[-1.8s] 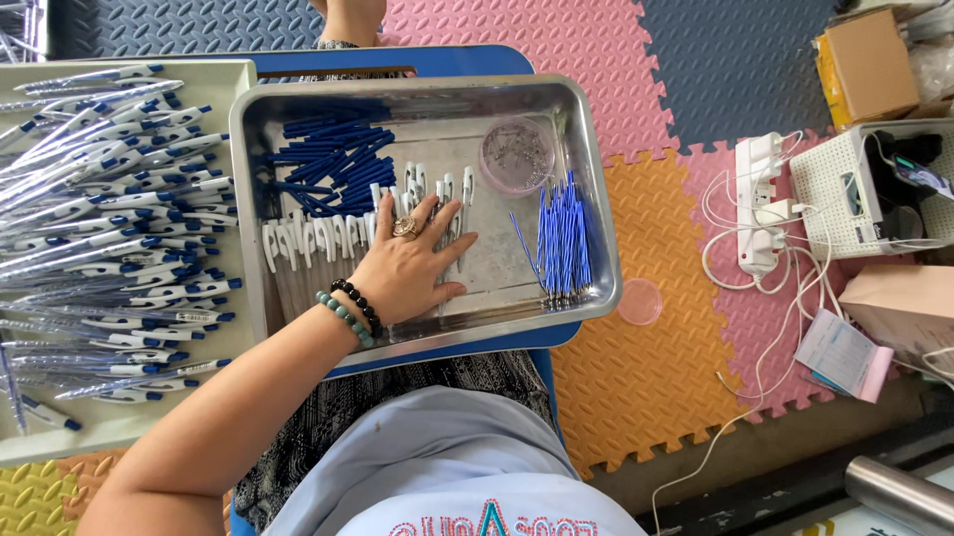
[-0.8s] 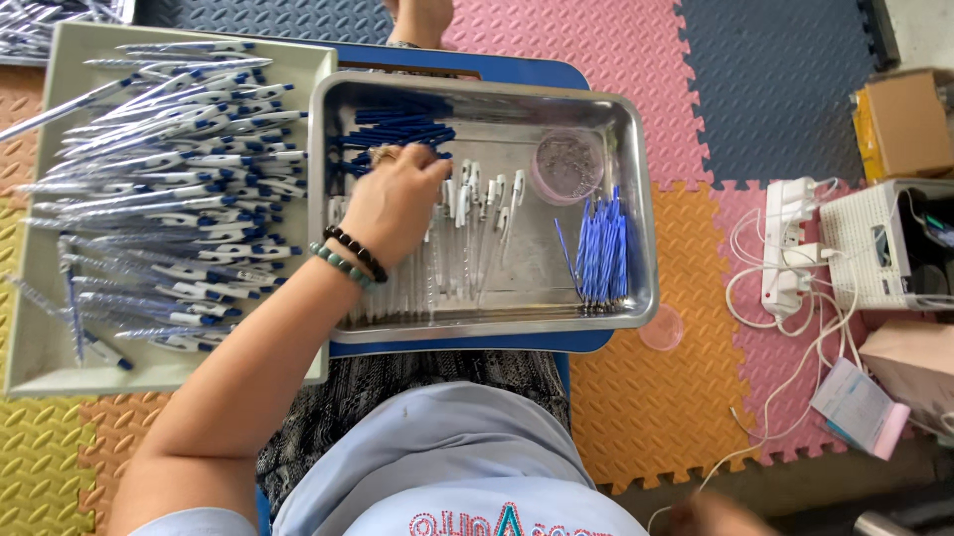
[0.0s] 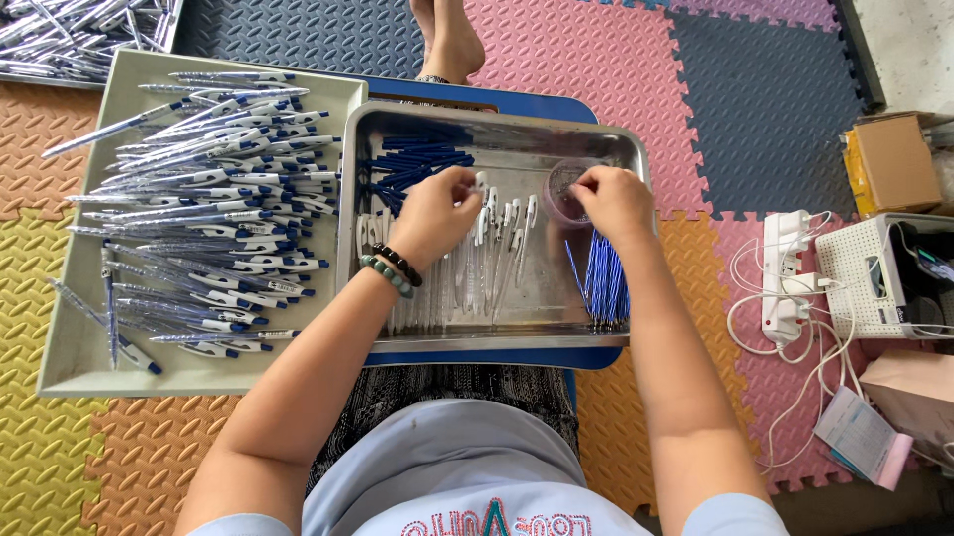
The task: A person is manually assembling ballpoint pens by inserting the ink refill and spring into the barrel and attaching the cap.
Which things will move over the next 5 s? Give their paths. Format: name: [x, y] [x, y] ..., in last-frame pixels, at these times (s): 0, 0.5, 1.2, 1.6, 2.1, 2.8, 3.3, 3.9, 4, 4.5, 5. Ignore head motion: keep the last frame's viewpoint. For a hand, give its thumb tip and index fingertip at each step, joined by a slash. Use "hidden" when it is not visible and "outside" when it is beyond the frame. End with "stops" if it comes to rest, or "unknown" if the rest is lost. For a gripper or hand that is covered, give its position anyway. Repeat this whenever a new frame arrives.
clear pen barrel with white clip: [474, 211] [485, 218] [522, 253] [518, 250] [520, 242] [515, 260] [510, 240] [474, 174] [443, 161] [441, 171] [465, 190]
thin blue ink refill: [575, 277] [575, 277] [575, 277] [579, 278] [583, 278] [574, 180] [522, 213] hidden hidden hidden hidden
small metal spring: hidden [572, 186] [546, 207] [540, 209] hidden hidden hidden hidden hidden hidden hidden
left hand: [479, 202]/[479, 184] [496, 210]/[503, 188] [526, 244]/[538, 216] [524, 243]/[536, 215] [519, 238]/[531, 199] [518, 248]/[535, 225] [513, 231]/[528, 204] [469, 176]/[468, 131] [443, 154]/[427, 103] [437, 157]/[431, 122] [467, 178]/[468, 145]
right hand: [578, 191]/[580, 188] [574, 194]/[580, 182] [549, 194]/[559, 187] [543, 208]/[547, 202] [575, 255]/[579, 257] [594, 157]/[618, 134] [535, 178]/[543, 162] [526, 153]/[525, 146] [512, 164]/[508, 155] [456, 191]/[453, 186] [501, 175]/[506, 132]

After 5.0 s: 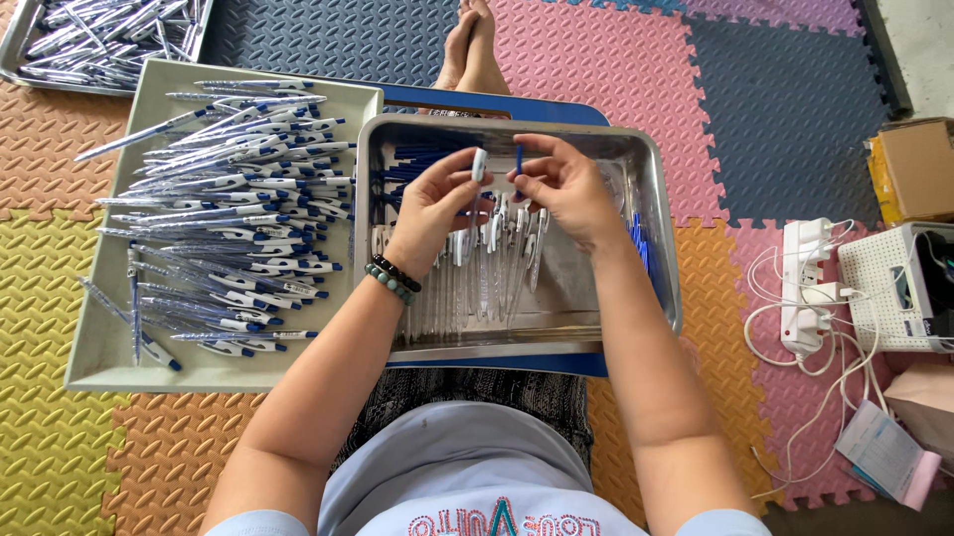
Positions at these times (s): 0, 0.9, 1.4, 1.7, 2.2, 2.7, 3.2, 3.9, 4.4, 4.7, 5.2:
clear pen barrel with white clip: [475, 195] [470, 214] [464, 199] [481, 225] [494, 233] [495, 235] [495, 234] [494, 233] [492, 233] [490, 211] hidden
dark blue pen plunger cap: [519, 159] [539, 172] [522, 160] [527, 176] [524, 170] [521, 174] [519, 179] [514, 189] [512, 187] [508, 171] hidden
left hand: [478, 183]/[479, 151] [481, 198]/[486, 170] [471, 190]/[477, 160] [491, 213]/[501, 186] [502, 225]/[510, 193] [502, 226]/[511, 196] [501, 223]/[511, 197] [500, 224]/[510, 197] [498, 225]/[509, 198] [493, 210]/[502, 182] [246, 201]/[262, 175]
right hand: [511, 181]/[517, 138] [542, 168]/[549, 165] [527, 156]/[541, 146] [536, 165]/[544, 162] [516, 168]/[533, 144] [519, 168]/[527, 153] [514, 171]/[522, 158] [510, 178]/[516, 180] [509, 181]/[512, 183] [522, 175]/[523, 172] [550, 226]/[544, 209]

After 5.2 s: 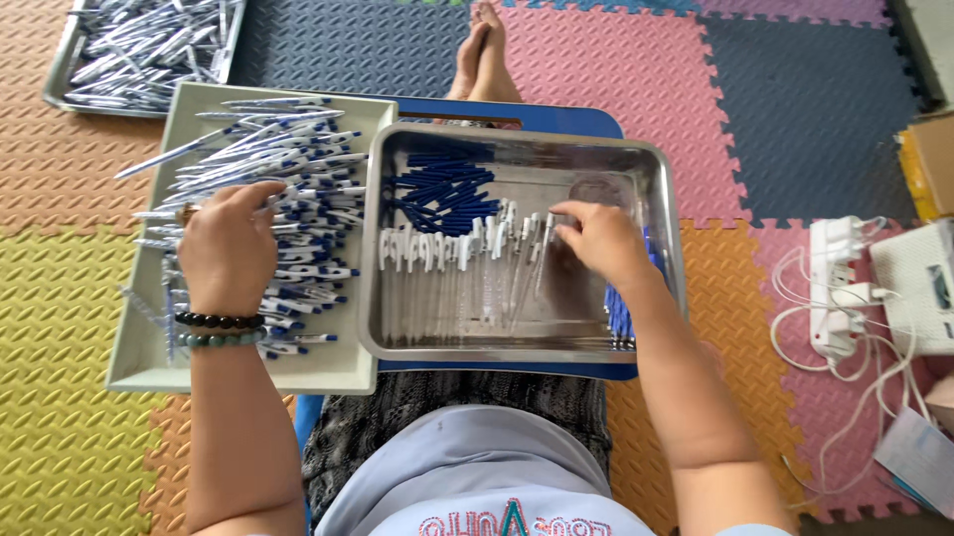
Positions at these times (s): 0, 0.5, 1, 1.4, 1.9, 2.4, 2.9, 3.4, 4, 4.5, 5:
clear pen barrel with white clip: [541, 259] [568, 268] [506, 210] [515, 224] [525, 240] [529, 246] [529, 242] [529, 242] [534, 258] [535, 261] [531, 240]
thin blue ink refill: hidden hidden hidden hidden hidden hidden hidden [600, 277] [606, 177] [595, 185] [533, 235]
left hand: [267, 214]/[282, 188] [279, 219]/[303, 191] [526, 230]/[522, 170] [522, 222]/[515, 191] [531, 241]/[539, 206] [536, 247]/[544, 211] [533, 245]/[543, 204] [535, 246]/[543, 205] [540, 259]/[557, 224] [541, 263]/[559, 230] [536, 244]/[547, 207]
right hand: [560, 231]/[554, 214] [556, 245]/[554, 208] [583, 189]/[581, 174] [591, 216]/[592, 212] [562, 190]/[568, 175] [546, 195]/[558, 185] [617, 231]/[624, 236] [601, 258]/[603, 253] [640, 145]/[656, 137] [625, 147]/[639, 139] [556, 189]/[562, 187]

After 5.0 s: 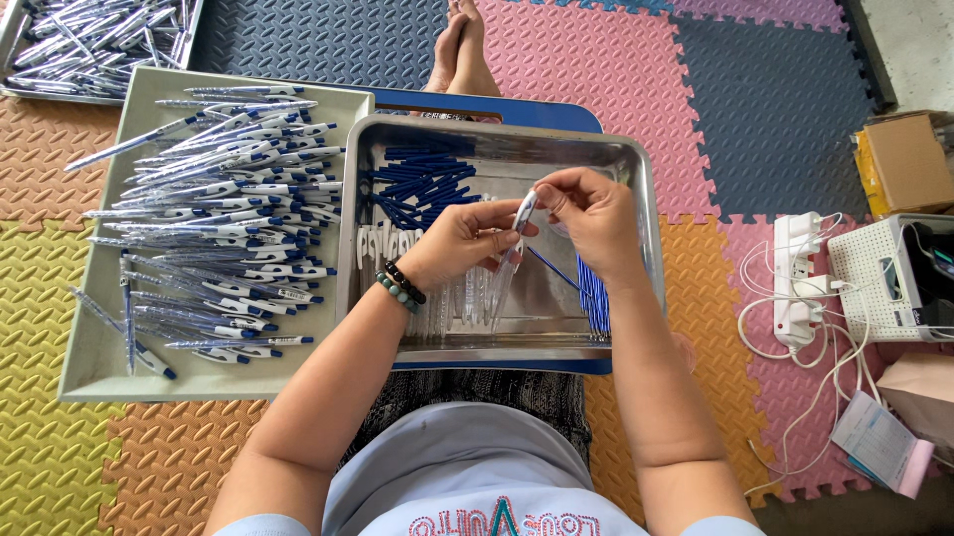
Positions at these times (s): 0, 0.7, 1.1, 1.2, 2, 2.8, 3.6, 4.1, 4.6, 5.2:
clear pen barrel with white clip: [513, 235] [425, 163] [451, 175] [461, 175] [496, 215] [500, 218] [497, 212] [499, 209] [370, 149] hidden
dark blue pen plunger cap: hidden hidden hidden [490, 157] [530, 152] [534, 159] [522, 169] [527, 169] [414, 127] hidden
left hand: [518, 239]/[529, 203] [424, 152]/[409, 118] [454, 168]/[443, 132] [471, 178]/[462, 144] [503, 218]/[506, 183] [507, 219]/[513, 186] [507, 213]/[514, 180] [505, 214]/[510, 181] [366, 160]/[383, 128] [228, 217]/[230, 169]
right hand: [538, 184]/[544, 183] [474, 195]/[473, 192] [474, 198]/[471, 193] [493, 183]/[495, 155] [529, 147]/[538, 122] [526, 161]/[532, 142] [525, 160]/[517, 162] [534, 160]/[527, 154] [552, 194]/[553, 188] [579, 201]/[578, 200]

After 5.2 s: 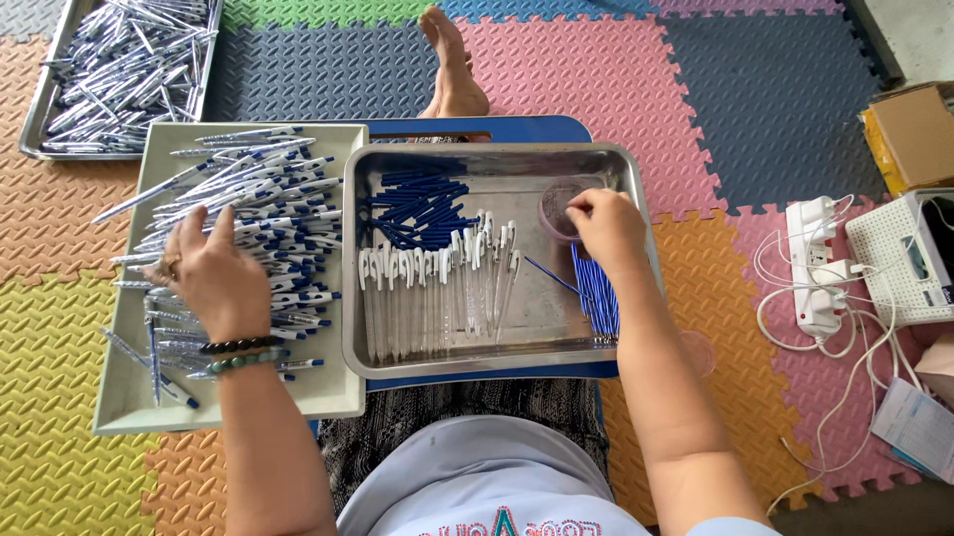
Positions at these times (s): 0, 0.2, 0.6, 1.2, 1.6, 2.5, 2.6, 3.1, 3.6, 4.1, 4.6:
clear pen barrel with white clip: hidden hidden hidden [491, 257] [490, 258] [487, 247] [491, 246] [494, 255] [495, 251] [489, 243] [444, 202]
thin blue ink refill: [555, 277] [555, 277] [555, 277] [555, 277] [555, 277] [553, 254] [546, 215] [542, 170] [516, 196] [487, 240] hidden
left hand: [235, 252]/[235, 207] [301, 213]/[302, 184] [496, 266]/[475, 240] [505, 249]/[499, 222] [505, 248]/[498, 221] [494, 238]/[490, 209] [493, 237]/[494, 208] [500, 244]/[509, 218] [499, 241]/[511, 217] [492, 231]/[501, 208] [441, 199]/[432, 160]
right hand: [572, 208]/[571, 206] [563, 213]/[567, 204] [572, 218]/[575, 213] [517, 197]/[529, 185] [501, 212]/[512, 203] [542, 234]/[546, 217] [544, 203]/[557, 166] [557, 150]/[581, 115] [522, 178]/[536, 148] [500, 196]/[498, 189] [489, 197]/[482, 158]

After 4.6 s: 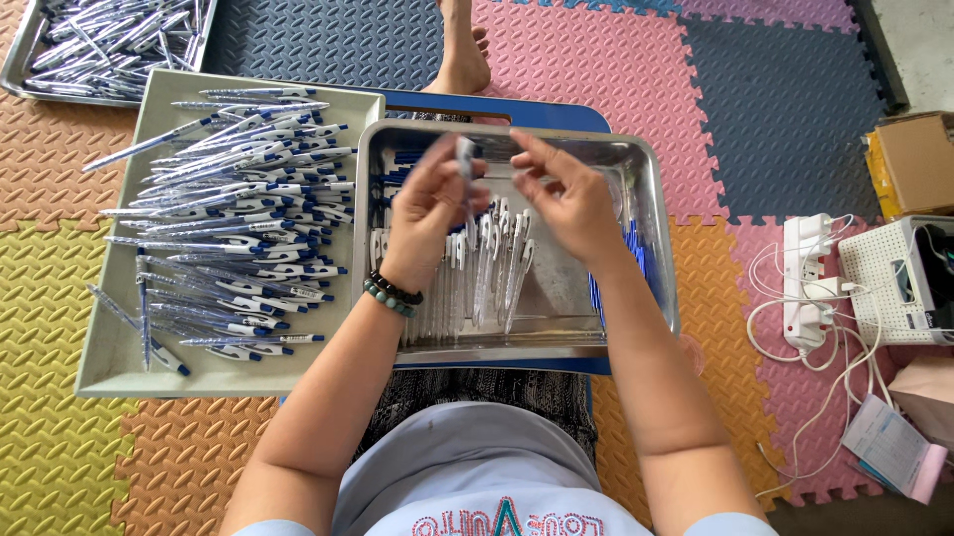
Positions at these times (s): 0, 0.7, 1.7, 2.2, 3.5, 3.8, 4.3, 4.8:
clear pen barrel with white clip: [467, 182] [465, 187] [497, 227] [499, 229] [501, 228] [500, 228] [500, 229] [503, 219]
dark blue pen plunger cap: hidden [493, 195] [547, 168] [540, 171] [528, 183] [525, 185] [525, 187] [529, 179]
left hand: [463, 178]/[458, 136] [456, 177]/[444, 131] [505, 217]/[508, 184] [506, 221]/[514, 190] [505, 220]/[513, 192] [505, 221]/[511, 193] [504, 222]/[511, 194] [506, 216]/[511, 182]
right hand: [512, 181]/[510, 139] [495, 200]/[496, 180] [554, 151]/[558, 132] [539, 159]/[543, 140] [527, 175]/[526, 175] [521, 177]/[523, 181] [520, 179]/[522, 182] [532, 182]/[534, 173]

